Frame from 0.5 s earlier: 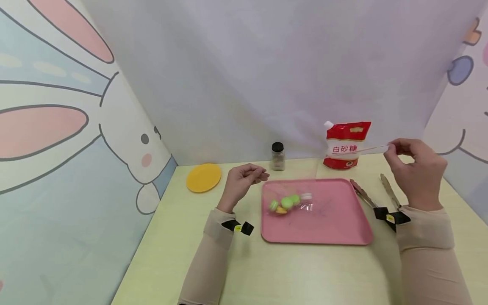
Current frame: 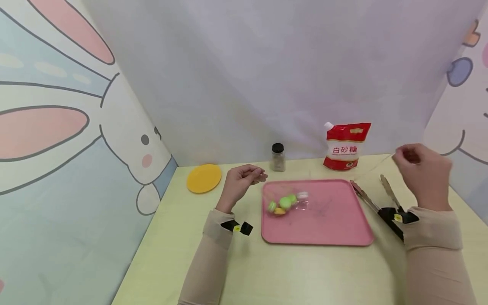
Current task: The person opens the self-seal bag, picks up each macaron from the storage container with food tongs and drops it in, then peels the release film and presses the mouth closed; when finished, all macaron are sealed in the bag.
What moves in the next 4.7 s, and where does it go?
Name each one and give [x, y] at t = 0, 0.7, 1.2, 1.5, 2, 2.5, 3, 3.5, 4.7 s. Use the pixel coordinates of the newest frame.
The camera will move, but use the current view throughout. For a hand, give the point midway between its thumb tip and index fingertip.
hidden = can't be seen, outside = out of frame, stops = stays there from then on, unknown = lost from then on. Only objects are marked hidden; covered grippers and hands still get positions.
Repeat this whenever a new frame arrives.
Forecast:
clear self-seal bag with macarons: [289, 195] [288, 195] [287, 196] [290, 198] [291, 199] [292, 201] stops
left hand: [264, 172] [268, 173] [272, 179] [270, 178] [267, 181] [275, 186] [290, 199] [284, 198] [280, 193]

